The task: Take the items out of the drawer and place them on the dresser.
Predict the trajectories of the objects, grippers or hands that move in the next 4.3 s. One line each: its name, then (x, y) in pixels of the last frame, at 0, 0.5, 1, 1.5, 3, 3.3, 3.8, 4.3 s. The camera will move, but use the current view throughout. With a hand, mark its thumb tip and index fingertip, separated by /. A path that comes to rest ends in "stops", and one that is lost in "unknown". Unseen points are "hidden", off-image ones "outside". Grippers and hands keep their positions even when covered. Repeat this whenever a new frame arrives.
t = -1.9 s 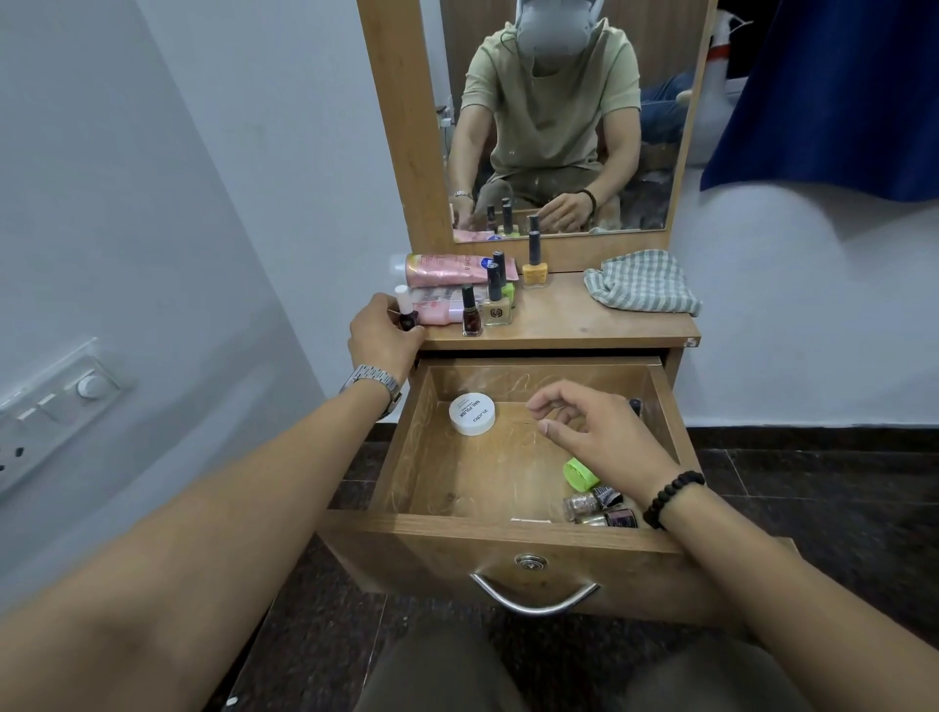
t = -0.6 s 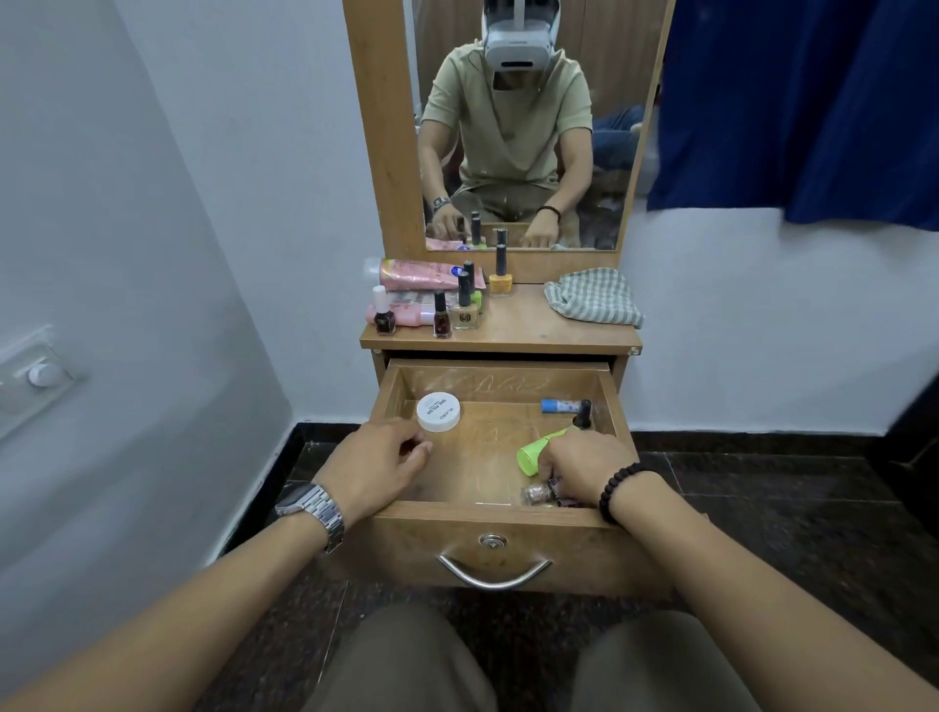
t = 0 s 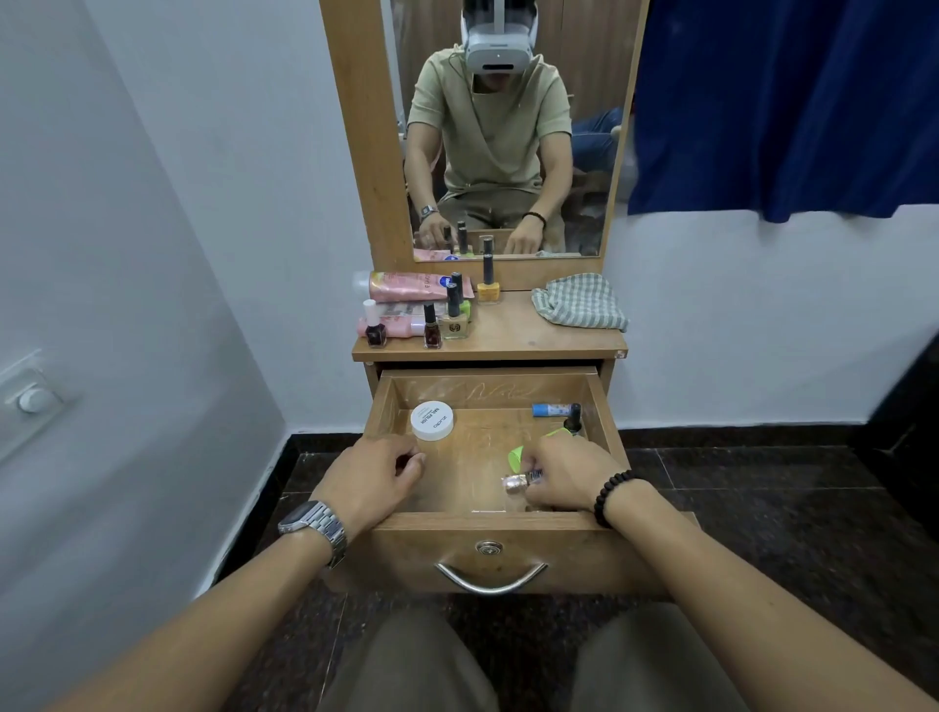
silver glitter nail polish: (519, 480) (525, 374) (520, 297) (488, 297) (487, 301) (487, 301) (487, 301) hidden
pale blue nail polish with black cap: (574, 420) (574, 420) (574, 420) (574, 420) (573, 428) (571, 418) (519, 347) (489, 317)
right hand: (530, 491)/(534, 480) (533, 353)/(522, 375) (503, 313)/(511, 311) (482, 308)/(493, 294) (581, 409)/(572, 422) (583, 405)/(569, 411) (517, 338)/(522, 335) (486, 305)/(491, 296)

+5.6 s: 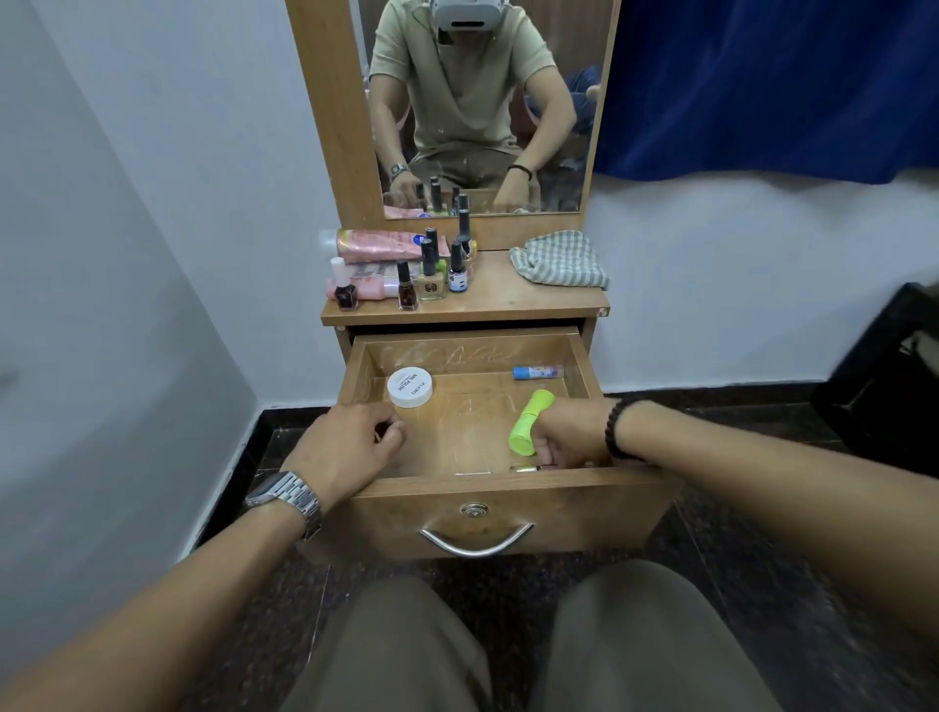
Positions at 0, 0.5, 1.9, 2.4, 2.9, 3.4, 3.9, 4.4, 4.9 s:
gold nail polish with dark cap: (528, 468) (540, 439) (441, 283) stops
lip balm with yellow cap: hidden hidden hidden hidden hidden hidden (482, 381) (510, 268) (470, 274)
left hand: (399, 422)/(397, 441) (399, 421)/(397, 441) (397, 423)/(393, 439) (396, 422)/(392, 440) (406, 434)/(405, 448) (410, 442)/(416, 461) (412, 438)/(416, 452) stops
right hand: (559, 466)/(550, 469) (539, 450)/(538, 440) (441, 286)/(442, 262) (446, 288)/(466, 250) (554, 461)/(557, 470) (539, 467)/(547, 484) (480, 382)/(458, 378) (491, 279)/(501, 268) (463, 280)/(471, 241)

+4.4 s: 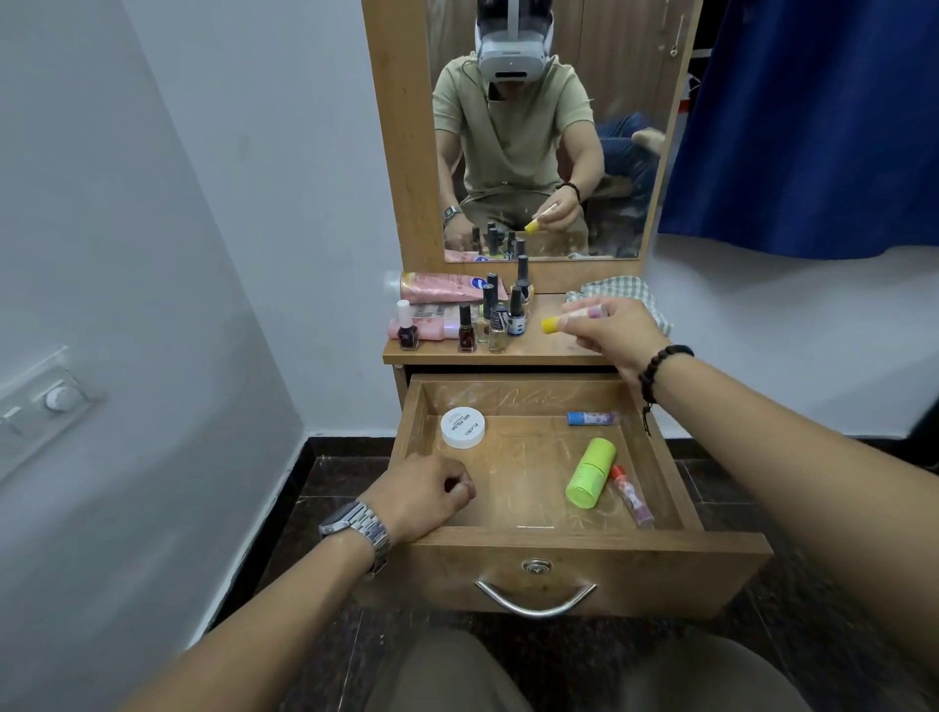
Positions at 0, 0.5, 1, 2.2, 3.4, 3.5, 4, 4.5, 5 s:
lip balm with yellow cap: (572, 317) (529, 320) stops
lip balm with red cap: (631, 495) (631, 495) (631, 495) hidden (544, 432) (534, 431) (575, 259) (551, 283) (553, 281)
left hand: (470, 482)/(473, 495) (470, 479)/(471, 492) (468, 479)/(471, 490) (468, 481)/(472, 497) (535, 456)/(535, 422) (558, 441)/(561, 426) (582, 258)/(582, 247) (553, 275)/(559, 268) (550, 274)/(561, 263)
right hand: (553, 327)/(561, 316) (521, 325)/(529, 287) (520, 330)/(535, 297) (618, 474)/(596, 442) (567, 443)/(558, 430) (564, 443)/(555, 429) (609, 425)/(589, 427) (608, 413)/(577, 396) (613, 408)/(580, 383)

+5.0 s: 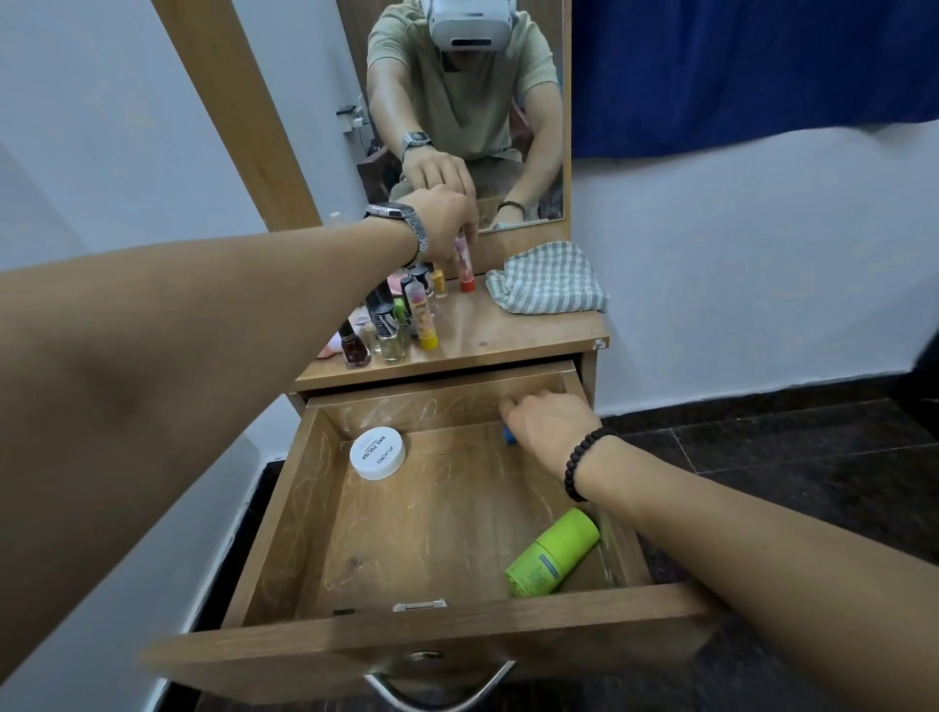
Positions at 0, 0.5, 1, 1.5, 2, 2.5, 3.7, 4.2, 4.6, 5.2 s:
lip balm with blue cap: (509, 435) (509, 444) (492, 367) (468, 251) (453, 275) stops
lime green bottle: (553, 553) (553, 553) (553, 553) (553, 553) (553, 553) (553, 553) (475, 468) (494, 476) (489, 497) (491, 500)
pink lip gloss with black cap: (345, 612) hidden hidden hidden hidden hidden hidden (341, 545) (292, 413) (292, 339)
left hand: (456, 255)/(470, 239) (459, 241)/(468, 233) (469, 361)/(471, 335) (462, 236)/(462, 216) (456, 262)/(455, 245) (460, 245)/(455, 232) (398, 587)/(390, 598) (383, 534)/(397, 531) (299, 375)/(322, 371) (289, 322)/(291, 294)
right hand: (550, 410)/(511, 383) (539, 420)/(494, 403) (494, 381)/(520, 362) (501, 385)/(502, 376) (487, 451)/(481, 427) (551, 515)/(497, 512) (470, 482)/(469, 466) (487, 496)/(492, 457) (492, 518)/(487, 475) (490, 521)/(485, 475)

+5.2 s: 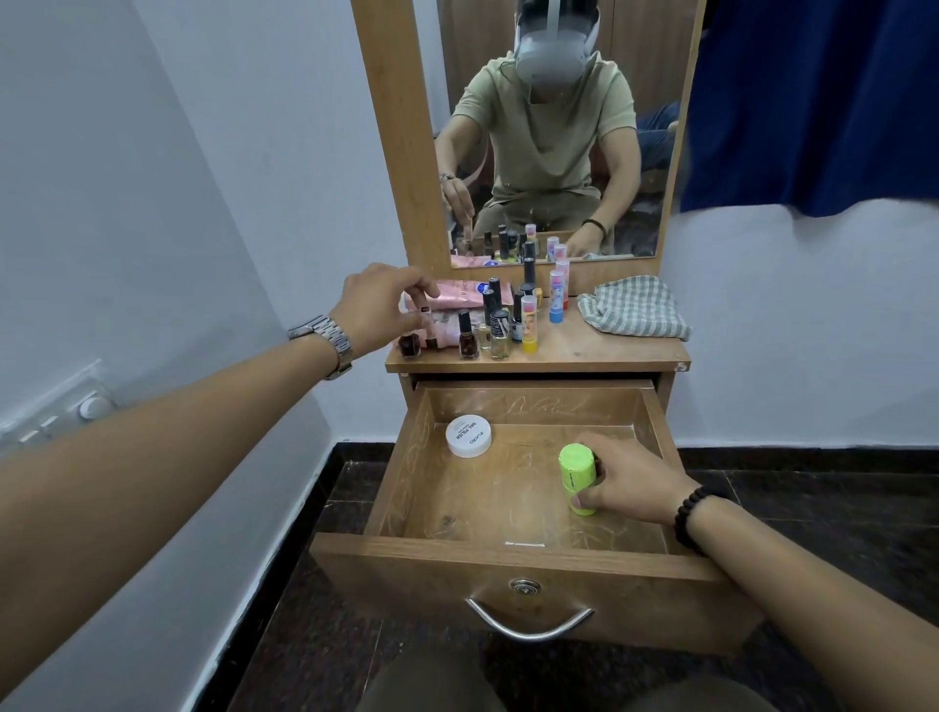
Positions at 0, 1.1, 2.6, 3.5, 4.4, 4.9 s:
lime green bottle: (578, 479) (579, 478) (611, 404) (553, 307) stops
round white jar: (468, 435) (468, 435) (493, 440) (479, 476) (561, 401) (609, 346)
left hand: (430, 313)/(434, 292) (434, 325)/(440, 308) (518, 459)/(483, 413) (495, 498)/(489, 437) (552, 448)/(536, 360) (525, 482)/(528, 435)
right hand: (572, 499)/(569, 461) (573, 499)/(571, 460) (598, 419)/(607, 395) (543, 314)/(563, 284) (580, 396)/(581, 380) (609, 370)/(621, 358)

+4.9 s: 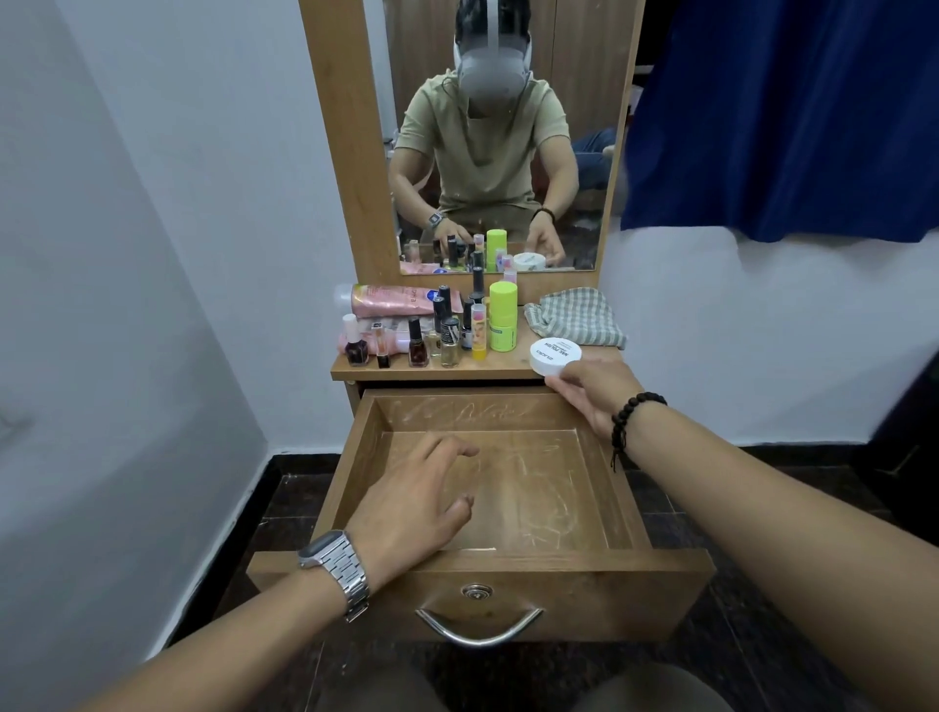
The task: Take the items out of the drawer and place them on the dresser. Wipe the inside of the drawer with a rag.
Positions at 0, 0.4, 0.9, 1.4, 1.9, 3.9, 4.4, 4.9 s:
green checkered rag: (575, 317) (575, 317) (568, 313) (627, 324) (588, 377) hidden (419, 419) (449, 429)
left hand: (476, 490)/(479, 443) (473, 501)/(482, 454) (475, 500)/(485, 459) (475, 503)/(485, 484) (453, 537)/(466, 531) (403, 573)/(411, 542) (397, 562)/(407, 543) (399, 561)/(411, 535)
right hand: (555, 378)/(565, 366) (548, 374)/(550, 368) (593, 337)/(591, 313) (658, 333)/(663, 345) (620, 368)/(600, 356) unknown

